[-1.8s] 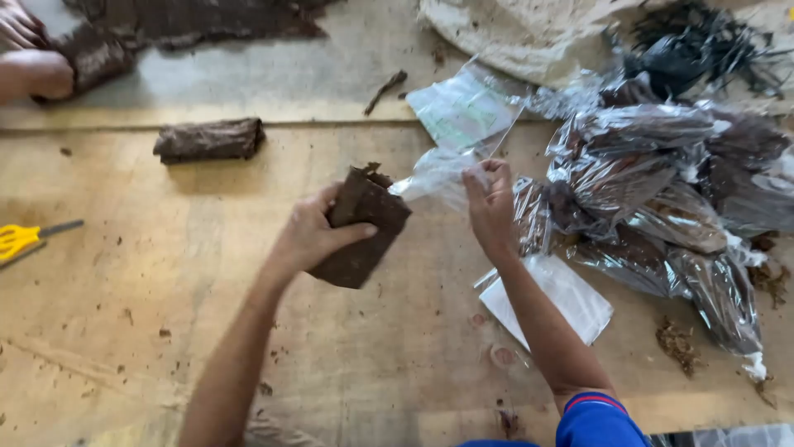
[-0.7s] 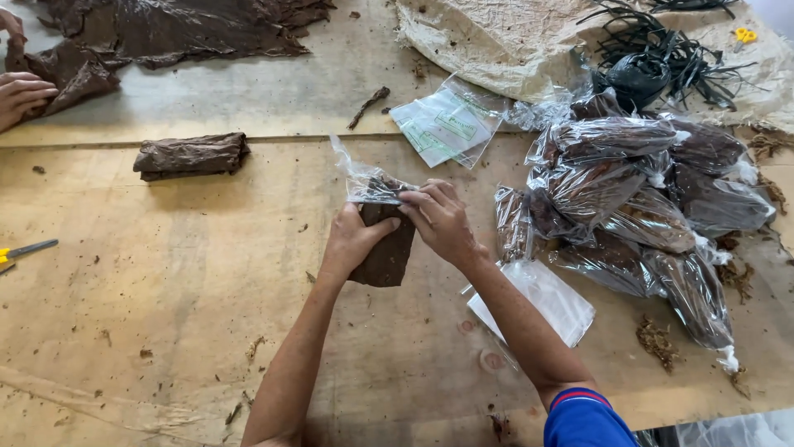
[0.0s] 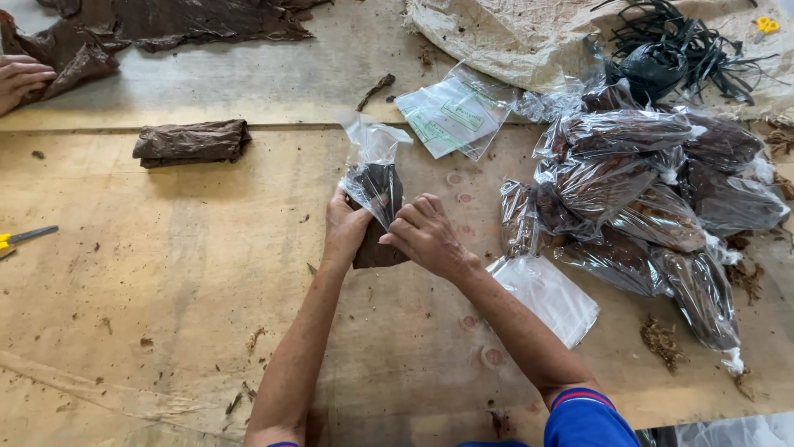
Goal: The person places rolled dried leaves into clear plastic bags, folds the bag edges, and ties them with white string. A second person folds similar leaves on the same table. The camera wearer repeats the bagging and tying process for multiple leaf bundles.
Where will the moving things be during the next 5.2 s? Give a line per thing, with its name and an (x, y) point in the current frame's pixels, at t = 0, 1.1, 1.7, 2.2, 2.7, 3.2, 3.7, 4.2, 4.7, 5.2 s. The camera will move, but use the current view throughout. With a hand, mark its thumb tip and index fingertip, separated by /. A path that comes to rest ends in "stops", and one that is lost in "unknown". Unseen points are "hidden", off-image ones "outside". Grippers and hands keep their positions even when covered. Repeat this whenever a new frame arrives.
rolled dried leaf bundle: (377, 216) (416, 201) (398, 181) (406, 193) (389, 192) (423, 199) (417, 205) (403, 187) (396, 186) (390, 177)
clear plastic bag: (373, 168) (416, 166) (405, 148) (409, 160) (395, 169) (427, 178) (422, 192) (404, 167) (395, 164) (391, 163)
left hand: (387, 197)/(368, 183) (378, 206)/(382, 206) (389, 205)/(395, 202) (404, 212)/(401, 202) (387, 209)/(380, 210) (412, 235)/(414, 215) (411, 242)/(412, 239) (409, 217)/(395, 208) (393, 205)/(389, 197) (390, 201)/(389, 195)
right hand: (379, 238)/(395, 232) (422, 193)/(419, 199) (410, 199)/(435, 174) (436, 193)/(438, 187) (401, 252)/(413, 250) (406, 210)/(417, 185) (392, 245)/(393, 240) (382, 255)/(384, 252) (413, 233)/(412, 228) (399, 262)/(404, 261)

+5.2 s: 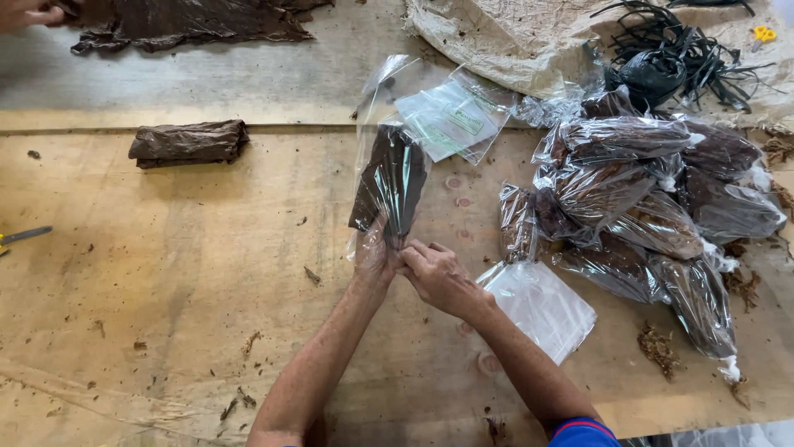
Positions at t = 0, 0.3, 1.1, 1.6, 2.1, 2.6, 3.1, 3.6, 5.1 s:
rolled dried leaf bundle: (391, 181) (384, 177) (409, 203) (419, 227) (466, 183) (414, 199) (409, 246) (407, 236) (441, 230)
clear plastic bag: (392, 168) (382, 203) (392, 225) (402, 234) (436, 174) (392, 176) (425, 228) (420, 213) (448, 218)
left hand: (390, 206)/(389, 199) (396, 218)/(400, 202) (369, 216)/(379, 204) (382, 206)/(401, 210) (245, 173)/(280, 141) (401, 173)/(397, 174) (416, 195)/(409, 201) (405, 173)/(394, 179) (406, 234)/(395, 207)
right hand: (399, 268)/(404, 267) (383, 306)/(388, 307) (462, 204)/(478, 191) (438, 242)/(441, 206) (479, 190)/(484, 189) (462, 215)/(467, 194) (443, 199)/(433, 203) (449, 199)/(439, 211) (510, 189)/(479, 176)

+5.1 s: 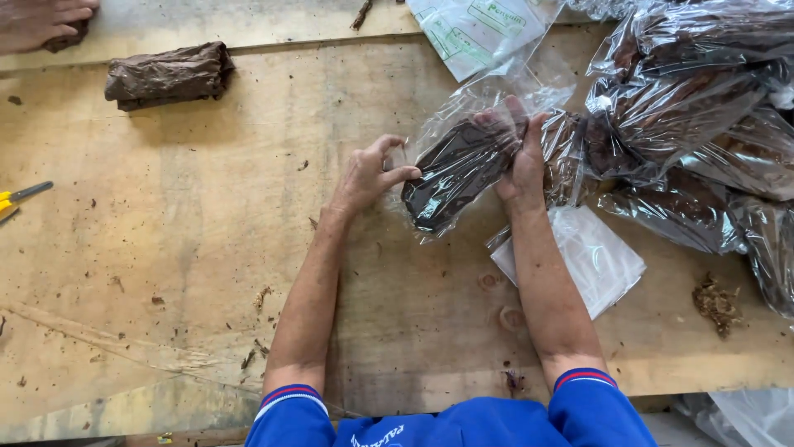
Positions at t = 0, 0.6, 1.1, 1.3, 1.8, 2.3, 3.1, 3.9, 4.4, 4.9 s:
rolled dried leaf bundle: (460, 170) (461, 157) (463, 152) (459, 174) (432, 235) (450, 306) (462, 301) (531, 242) (530, 198) (447, 347)
clear plastic bag: (469, 155) (467, 144) (476, 138) (469, 151) (430, 213) (463, 294) (450, 278) (513, 253) (522, 211) (461, 339)
left hand: (419, 176)/(406, 144) (490, 209)/(496, 162) (489, 195)/(494, 147) (484, 149)/(428, 53) (447, 222)/(441, 177) (487, 273)/(500, 266) (324, 294)/(321, 324) (483, 269)/(449, 260) (464, 237)/(456, 248) (504, 265)/(511, 263)
right hand: (549, 117)/(511, 99) (539, 113)/(500, 105) (501, 112)/(495, 108) (495, 92)/(474, 99) (432, 217)/(432, 215) (394, 283)/(406, 274) (442, 250)/(453, 261) (503, 273)/(523, 258) (534, 213)/(529, 188) (574, 351)/(515, 354)

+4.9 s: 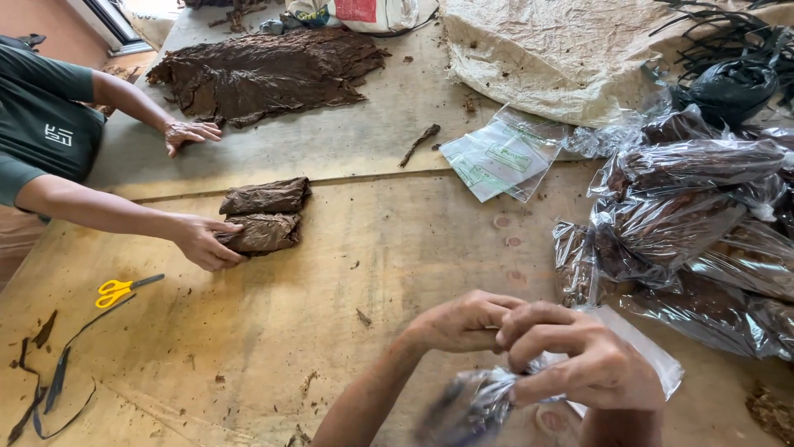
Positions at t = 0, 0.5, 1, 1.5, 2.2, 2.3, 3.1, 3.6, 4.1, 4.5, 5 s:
rolled dried leaf bundle: (466, 407) (494, 310) (486, 292) (480, 267) (475, 245) (475, 247) (473, 255) (481, 257) (457, 286) (550, 226) (712, 206)
clear plastic bag: (478, 400) (494, 307) (490, 279) (484, 252) (476, 242) (476, 243) (475, 249) (479, 256) (455, 281) (553, 222) (712, 206)
left hand: (515, 343)/(523, 344) (484, 284)/(491, 278) (482, 255)/(486, 237) (506, 270)/(500, 252) (470, 260)/(470, 256) (465, 257)/(467, 254) (476, 260)/(476, 244) (459, 244)/(461, 244) (423, 235)/(416, 235) (427, 235)/(406, 219) (437, 251)/(425, 229)
right hand: (553, 385)/(517, 401) (509, 300)/(494, 298) (503, 243)/(490, 235) (496, 233)/(487, 229) (478, 249)/(478, 241) (478, 255)/(478, 248) (486, 247)/(475, 255) (454, 281)/(475, 218) (461, 287)/(470, 269) (573, 211)/(574, 210) (628, 215)/(629, 201)

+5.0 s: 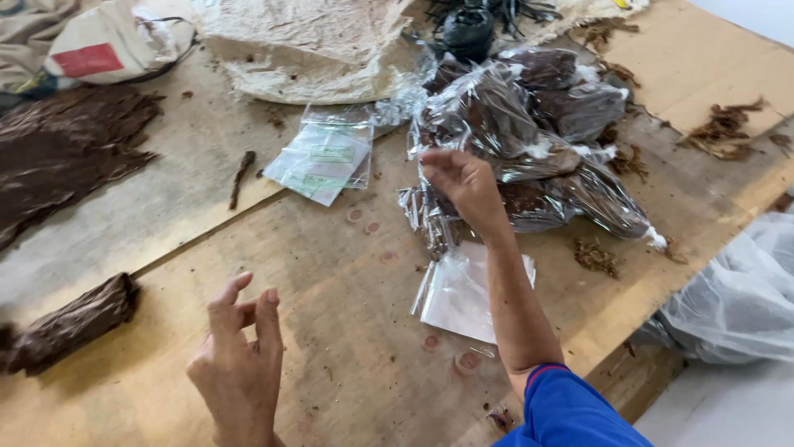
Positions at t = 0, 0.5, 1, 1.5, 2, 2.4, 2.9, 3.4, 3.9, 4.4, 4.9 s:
clear plastic bag: hidden hidden (474, 295) (459, 303) (446, 290) (385, 288) (320, 275) (306, 278) (212, 318) (222, 335) (333, 372)
left hand: (272, 295)/(246, 280) (320, 344)/(305, 328) (345, 384)/(328, 349) (447, 347)/(393, 301) (378, 275)/(369, 276) (320, 266)/(313, 276) (221, 277)/(223, 279) (222, 296)/(215, 294) (37, 377)/(47, 369) (67, 356)/(75, 355) (344, 335)/(284, 258)
right hand: (425, 171)/(421, 158) (487, 309)/(469, 288) (505, 309)/(494, 292) (445, 299)/(445, 287) (408, 312)/(401, 297) (424, 303)/(431, 291) (427, 299)/(434, 291) (366, 287)/(349, 261) (327, 231)/(324, 239) (330, 325)/(330, 318) (296, 328)/(300, 318)

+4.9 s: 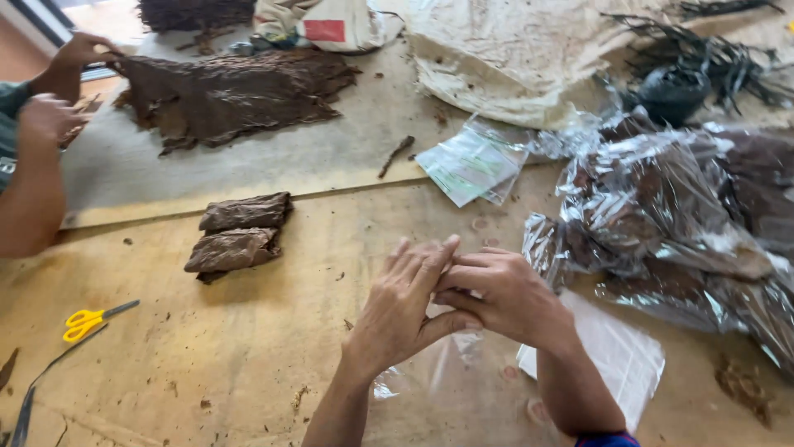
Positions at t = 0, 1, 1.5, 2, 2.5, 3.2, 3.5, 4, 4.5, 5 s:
clear plastic bag: (428, 354) (425, 290) (426, 287) (422, 280) (419, 287) (442, 306) (438, 297) (425, 292) (426, 303) (425, 295)
left hand: (476, 324)/(454, 238) (396, 246)/(398, 241) (417, 259)/(415, 251) (415, 256)/(412, 252) (407, 248)/(406, 241) (408, 246)/(410, 239) (419, 252)/(418, 248) (401, 246)/(399, 244) stops
right hand: (435, 298)/(437, 293) (442, 254)/(443, 224) (445, 255)/(443, 235) (438, 242)/(441, 259) (439, 242)/(441, 246) (435, 251)/(438, 251) (430, 239)/(433, 259) (430, 276)/(436, 262) (411, 267)/(438, 264) (426, 259)/(444, 255)

